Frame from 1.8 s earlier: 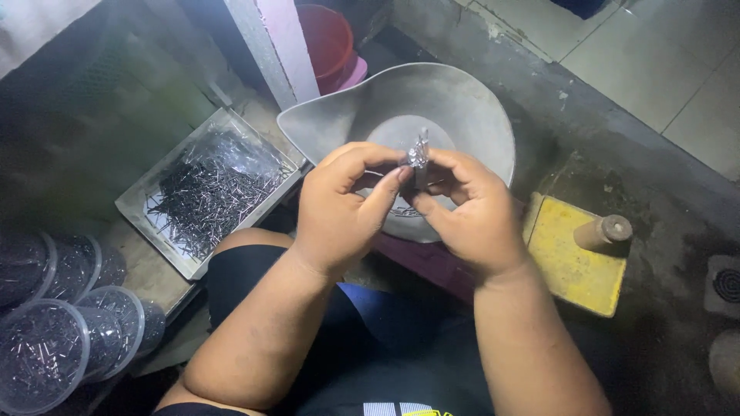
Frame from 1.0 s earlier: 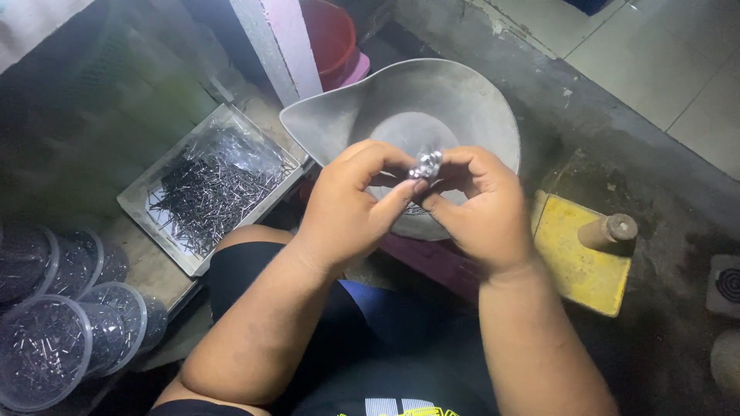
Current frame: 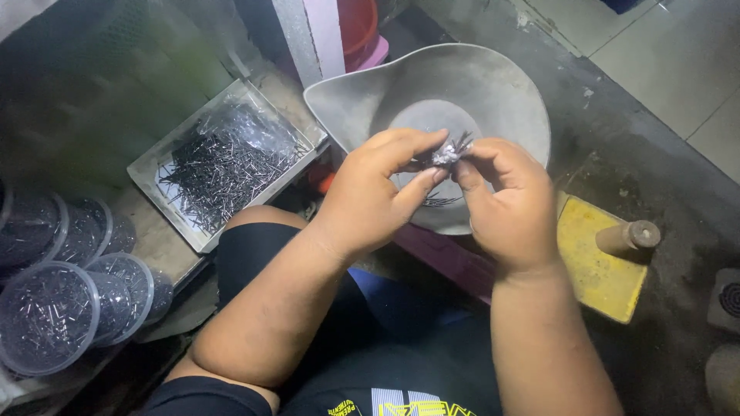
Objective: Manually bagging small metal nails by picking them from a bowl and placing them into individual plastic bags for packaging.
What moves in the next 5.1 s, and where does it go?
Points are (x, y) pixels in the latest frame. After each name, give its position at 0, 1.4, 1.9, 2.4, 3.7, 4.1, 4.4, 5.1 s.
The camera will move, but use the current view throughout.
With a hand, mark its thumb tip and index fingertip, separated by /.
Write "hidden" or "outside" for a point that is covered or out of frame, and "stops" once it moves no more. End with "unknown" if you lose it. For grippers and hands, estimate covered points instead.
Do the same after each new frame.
small clear plastic bag of nails: (446, 155) (452, 151) (420, 139) (432, 148) (431, 146) (438, 145) (437, 147) (420, 137)
pinch of small metal nails: (437, 201) (437, 201) (437, 201) hidden (476, 121) (445, 127) hidden hidden
left hand: (438, 170)/(448, 138) (439, 174)/(444, 143) (407, 153)/(414, 135) (416, 160)/(426, 142) (418, 166)/(424, 126) (423, 170)/(428, 129) (424, 174)/(431, 133) (405, 160)/(414, 122)
right hand: (466, 161)/(458, 153) (455, 160)/(461, 156) (449, 197)/(442, 186) (439, 199)/(424, 189) (492, 128)/(485, 120) (469, 132)/(454, 122) (451, 125)/(448, 113) (444, 191)/(466, 193)

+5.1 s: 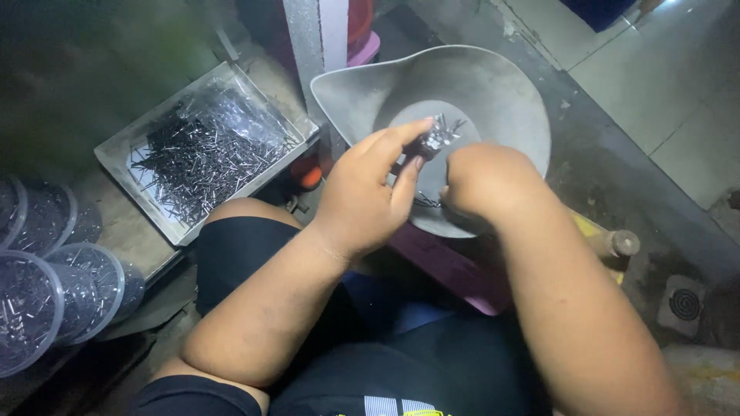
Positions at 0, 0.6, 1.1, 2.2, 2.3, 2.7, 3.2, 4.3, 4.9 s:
small clear plastic bag of nails: (434, 139) (438, 142) (439, 141) (436, 142) (436, 140) (442, 143) (448, 145) (452, 149) (444, 137)
pinch of small metal nails: hidden hidden hidden hidden hidden (499, 117) (472, 127) (468, 129) hidden
left hand: (416, 161)/(429, 122) (419, 165)/(434, 128) (424, 160)/(436, 126) (422, 158)/(433, 123) (422, 159)/(432, 122) (419, 169)/(439, 126) (423, 173)/(444, 130) (431, 176)/(447, 130) (424, 165)/(438, 124)
right hand: (445, 194)/(464, 197) (434, 186)/(429, 197) (439, 209)/(427, 202) (445, 198)/(425, 193) (447, 185)/(438, 184) (510, 126)/(500, 120) (493, 130)/(479, 138) (474, 107)/(465, 122) (467, 152)/(453, 115)

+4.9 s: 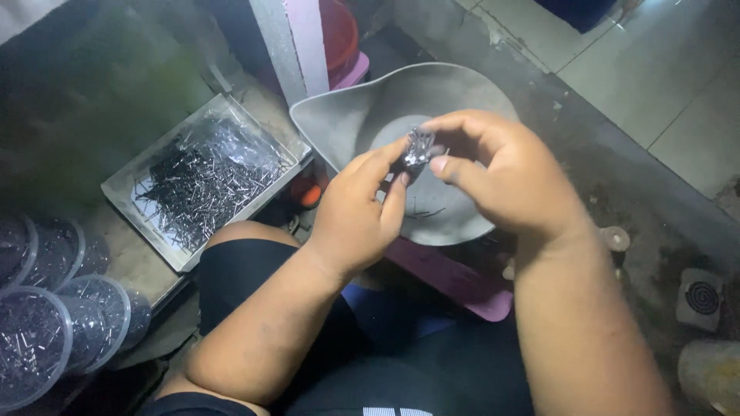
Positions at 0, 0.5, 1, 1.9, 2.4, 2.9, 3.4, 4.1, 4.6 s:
small clear plastic bag of nails: (416, 150) (402, 149) (397, 151) (393, 145) (394, 147) (394, 150) (404, 156) (410, 162) (412, 161)
left hand: (400, 178)/(410, 138) (404, 168)/(405, 135) (393, 167)/(400, 137) (392, 160)/(398, 128) (392, 163)/(399, 133) (393, 167)/(399, 134) (400, 170)/(409, 139) (408, 180)/(415, 147) (409, 180)/(414, 146)
right hand: (437, 163)/(421, 130) (446, 164)/(438, 139) (435, 208)/(431, 207) (441, 220)/(454, 222) (449, 224)/(450, 215) (442, 228)/(442, 214) (451, 176)/(455, 156) (448, 151)/(440, 143) (452, 137)/(444, 124)

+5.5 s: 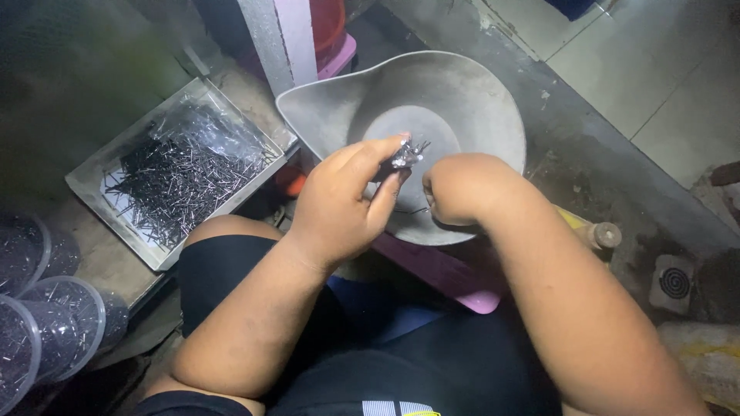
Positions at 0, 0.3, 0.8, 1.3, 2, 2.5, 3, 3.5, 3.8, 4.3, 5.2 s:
small clear plastic bag of nails: (402, 156) (402, 156) (404, 156) (402, 158) (408, 162) (416, 174) (413, 169) (384, 148) (390, 151) (397, 155) (398, 151)
left hand: (397, 173)/(405, 142) (398, 175)/(406, 141) (399, 174)/(406, 141) (399, 176)/(404, 143) (401, 178)/(411, 143) (410, 192)/(420, 157) (408, 192)/(413, 151) (376, 169)/(382, 134) (382, 172)/(389, 138) (393, 173)/(400, 140) (395, 167)/(400, 136)
right hand: (438, 204)/(438, 210) (432, 216)/(453, 222) (433, 223)/(459, 223) (439, 219)/(457, 228) (462, 150)/(457, 140) (453, 151)/(460, 144) (449, 149)/(438, 137) (427, 205)/(426, 206) (426, 210)/(426, 220) (423, 210)/(423, 212) (442, 208)/(437, 218)

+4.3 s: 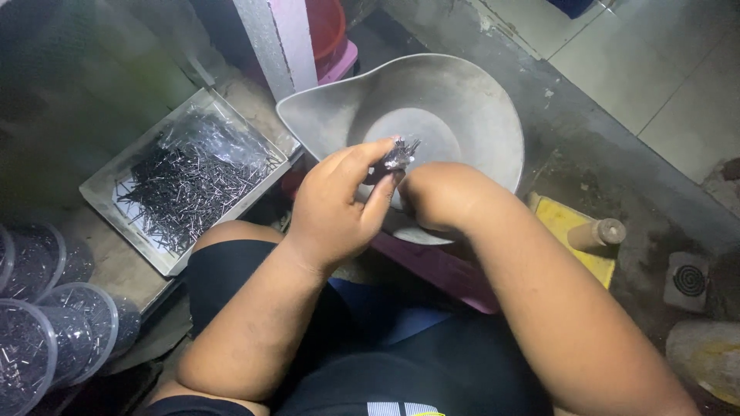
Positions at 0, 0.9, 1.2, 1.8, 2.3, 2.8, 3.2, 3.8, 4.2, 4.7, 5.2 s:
small clear plastic bag of nails: (395, 157) (396, 153) (407, 151) (423, 162) (424, 174) (406, 161) (377, 143) (383, 154) (383, 155) (389, 151) (396, 147)
small metal nail: hidden hidden (442, 129) (448, 159) hidden hidden hidden hidden hidden hidden hidden
left hand: (392, 175)/(397, 142) (393, 169)/(397, 138) (402, 171)/(408, 136) (413, 184)/(422, 154) (421, 194)/(430, 161) (395, 184)/(401, 153) (367, 167)/(373, 140) (373, 172)/(378, 144) (376, 174)/(382, 145) (384, 171)/(382, 144) (389, 163)/(390, 137)
right hand: (424, 210)/(425, 212) (444, 208)/(439, 219) (464, 135)/(450, 128) (475, 173)/(438, 141) (460, 179)/(421, 152) (409, 174)/(414, 157) (409, 184)/(388, 178) (405, 206)/(397, 193) (397, 226)/(391, 204) (401, 217)/(396, 202) (398, 214)/(399, 206)

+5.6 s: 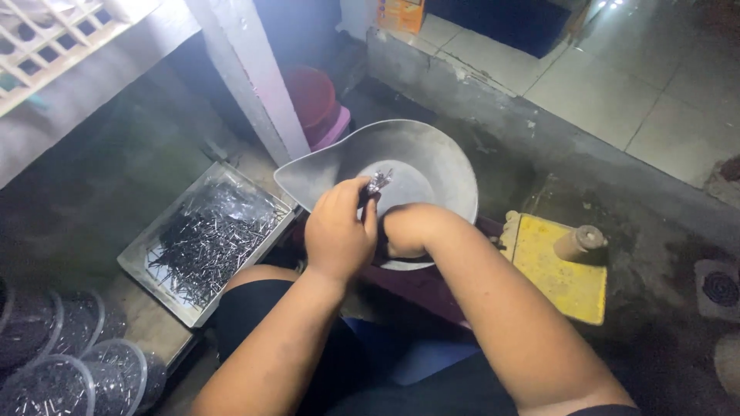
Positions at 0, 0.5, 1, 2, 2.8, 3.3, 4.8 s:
small clear plastic bag of nails: (375, 185) (377, 183) (371, 179) (385, 186) (380, 182) (379, 182) (353, 179)
left hand: (370, 200)/(368, 180) (371, 200)/(368, 181) (369, 197)/(362, 177) (379, 207)/(372, 189) (376, 203)/(370, 184) (377, 201)/(370, 179) (352, 201)/(344, 177)
right hand: (386, 248)/(396, 243) (390, 251)/(400, 246) (390, 251)/(403, 245) (410, 159)/(407, 160) (393, 168)/(387, 164) (395, 172)/(382, 164) (394, 240)/(406, 246)

